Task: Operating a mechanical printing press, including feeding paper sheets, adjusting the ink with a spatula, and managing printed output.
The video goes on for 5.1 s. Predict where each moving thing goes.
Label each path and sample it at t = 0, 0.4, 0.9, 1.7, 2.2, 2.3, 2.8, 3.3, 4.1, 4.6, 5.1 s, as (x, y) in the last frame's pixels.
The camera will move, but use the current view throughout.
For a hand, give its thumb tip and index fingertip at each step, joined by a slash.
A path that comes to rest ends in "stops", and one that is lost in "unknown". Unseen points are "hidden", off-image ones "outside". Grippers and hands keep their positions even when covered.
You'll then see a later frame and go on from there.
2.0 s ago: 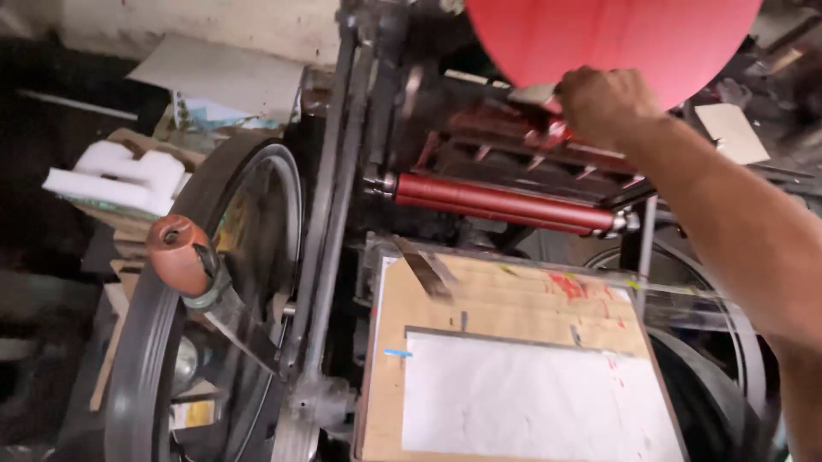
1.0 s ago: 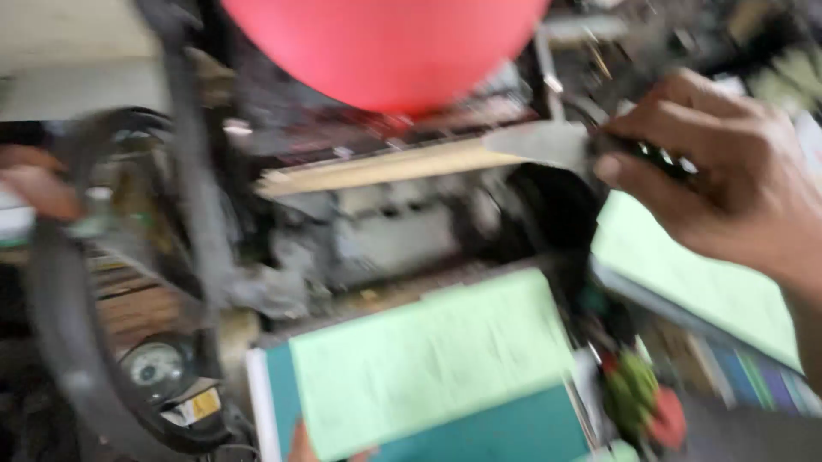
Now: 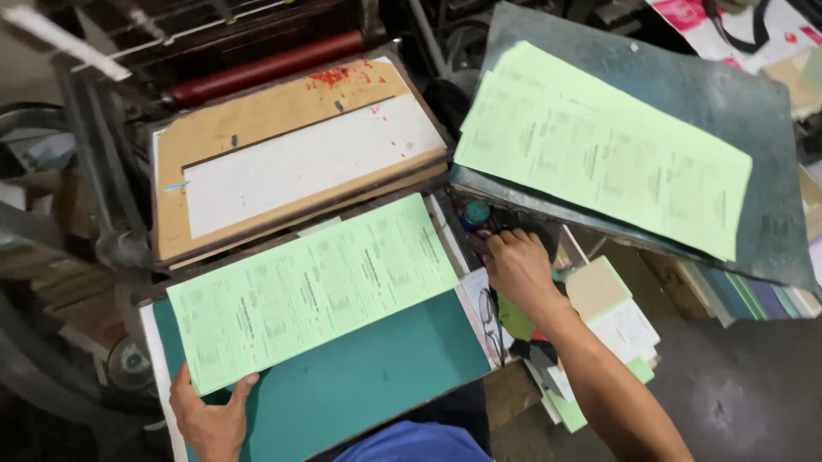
flat metal bar: hidden (489, 234) (440, 220) (392, 377) stops
press lever with orange handle: outside outside outside outside outside outside outside outside outside (15, 399) (15, 399)
green printed sheet: (604, 173) (604, 173) (604, 173) (604, 173) (604, 173) (604, 173) (599, 183) (497, 189) (298, 165) hidden hidden
green printed sheet: hidden hidden hidden hidden hidden hidden hidden hidden hidden (577, 139) (562, 185)
left hand: (257, 376)/(195, 361) (256, 373)/(190, 360) (251, 372)/(185, 356) (247, 376)/(167, 362) (246, 378)/(175, 363) (241, 381)/(183, 364) (253, 326)/(218, 305) (357, 218)/(361, 215) outside (79, 340)/(19, 389) (465, 219)/(480, 197)
right hand: (488, 261)/(496, 251) (483, 235)/(494, 213) (443, 240)/(450, 229) (431, 333)/(418, 324) unknown

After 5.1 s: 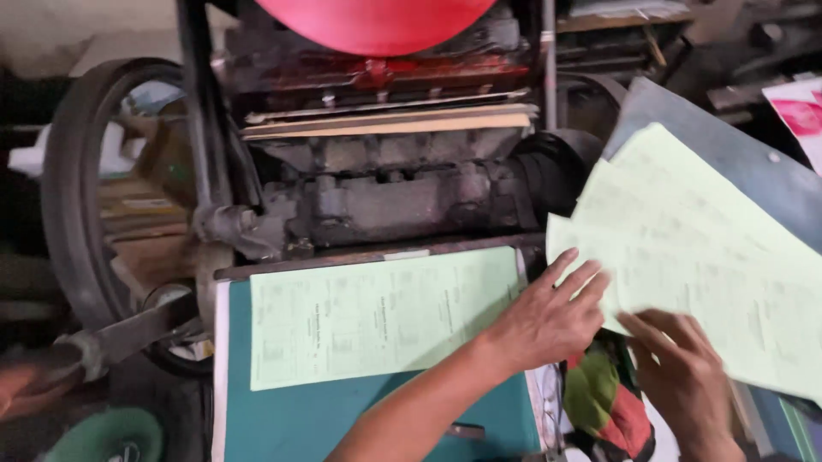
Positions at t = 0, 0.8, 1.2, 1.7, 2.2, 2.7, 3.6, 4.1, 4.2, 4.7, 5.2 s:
green printed sheet: hidden (382, 294) (359, 311) (367, 323) (367, 323) hidden hidden hidden hidden hidden hidden
green printed sheet: (687, 302) (408, 179) (403, 181) (397, 184) (390, 187) (370, 323) (378, 331) (378, 331) (378, 331) hidden hidden
green printed sheet: hidden hidden hidden hidden (589, 274) (394, 175) (393, 181) (393, 184) (389, 181) (381, 340) (381, 333)
green printed sheet: hidden hidden hidden hidden hidden hidden (690, 308) (548, 249) (504, 225) (390, 187) (388, 205)
left hand: (577, 314)/(605, 299) (326, 338)/(341, 311) (374, 392)/(351, 354) (630, 412)/(664, 386) (423, 245)/(404, 203) (314, 373)/(328, 345) (568, 346)/(596, 318) (392, 242)/(380, 198) (379, 249)/(371, 224) (335, 401)/(337, 369) (426, 390)/(415, 343)
right hand: (638, 337)/(632, 317) (493, 196)/(484, 193) (496, 248)/(500, 216) unknown

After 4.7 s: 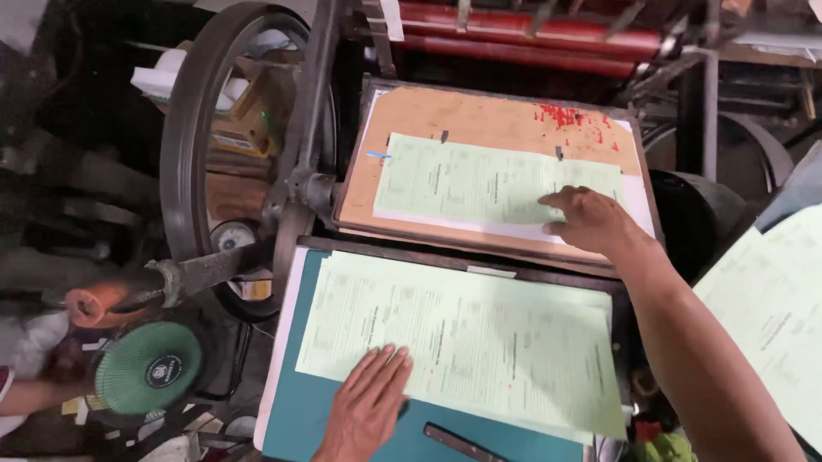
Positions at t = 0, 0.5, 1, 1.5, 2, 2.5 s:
green printed sheet: (498, 184) (494, 203) (489, 224) (484, 246) (435, 332) (469, 340)
green printed sheet: hidden outside outside (606, 241) (478, 161) hidden
left hand: (398, 391)/(407, 360) (497, 409)/(496, 358) (701, 391)/(716, 376) (429, 257)/(443, 238) (394, 399)/(384, 361) (568, 394)/(578, 366)
right hand: (550, 223)/(546, 199) (729, 369)/(784, 336) (765, 422)/(764, 408) (682, 302)/(667, 292) (533, 224)/(528, 190) (749, 405)/(758, 377)

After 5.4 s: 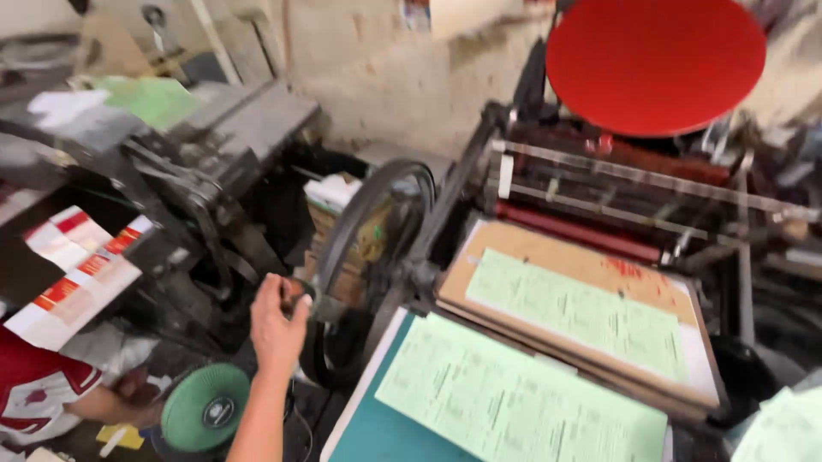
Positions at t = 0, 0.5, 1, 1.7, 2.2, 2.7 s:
press lever with orange handle: (315, 302) (323, 247) (396, 196) (392, 203) stops
green printed sheet: (574, 314) hidden hidden (602, 339) (512, 431) (544, 447)
left hand: (306, 300)/(275, 276) (333, 217)/(324, 210) (439, 201)/(433, 183) (567, 376)/(555, 336) outside/(464, 440) (419, 457)/(403, 363)

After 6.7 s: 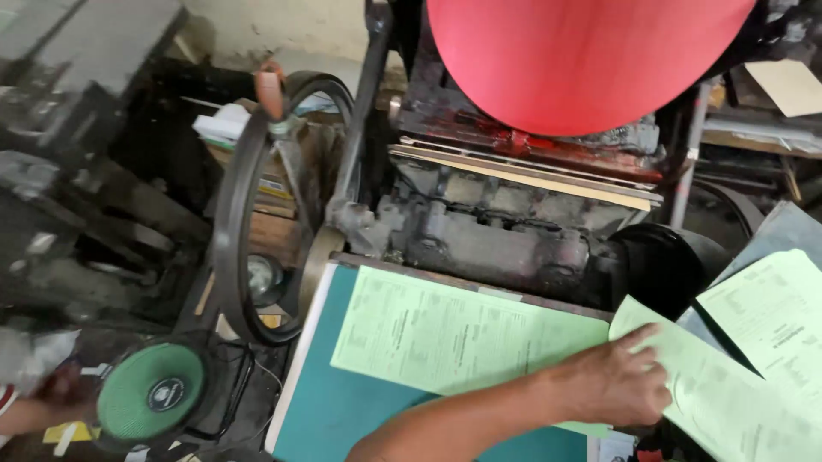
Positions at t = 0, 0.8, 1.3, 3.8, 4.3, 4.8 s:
press lever with orange handle: (280, 130) (286, 152) (207, 272) hidden (218, 279) (218, 279)
green printed sheet: (713, 391) (535, 246) (486, 190) hidden (476, 362) (470, 364)
green printed sheet: hidden hidden hidden (798, 419) (603, 312) (506, 221)
left hand: (650, 398)/(648, 391) (306, 128)/(284, 95) (220, 254)/(174, 228) (405, 168)/(395, 135) (424, 284)/(423, 256) (371, 413)/(346, 326)
right hand: (780, 446)/(771, 423) (615, 289)/(607, 282) (562, 297)/(574, 257) (725, 404)/(728, 375) (721, 407)/(708, 380) (585, 246)/(576, 238)

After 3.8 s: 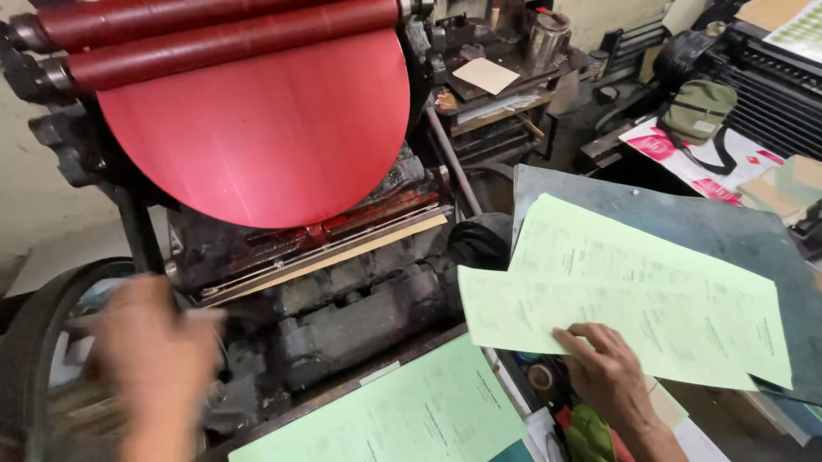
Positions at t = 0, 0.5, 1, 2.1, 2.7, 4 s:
green printed sheet: hidden (386, 461) (392, 451) (360, 446) hidden hidden
green printed sheet: (610, 325) (464, 323) (351, 289) hidden (364, 392) (353, 433)
green printed sheet: hidden hidden hidden (567, 332) (359, 290) hidden
left hand: (198, 326)/(161, 304) (288, 428)/(269, 402) outside (475, 386)/(476, 381) (290, 452)/(300, 420) (517, 369)/(513, 370)
right hand: (569, 349)/(556, 328) (569, 350)/(551, 335) (421, 276)/(412, 272) (616, 387)/(601, 366) (444, 277)/(439, 277) (600, 368)/(588, 360)

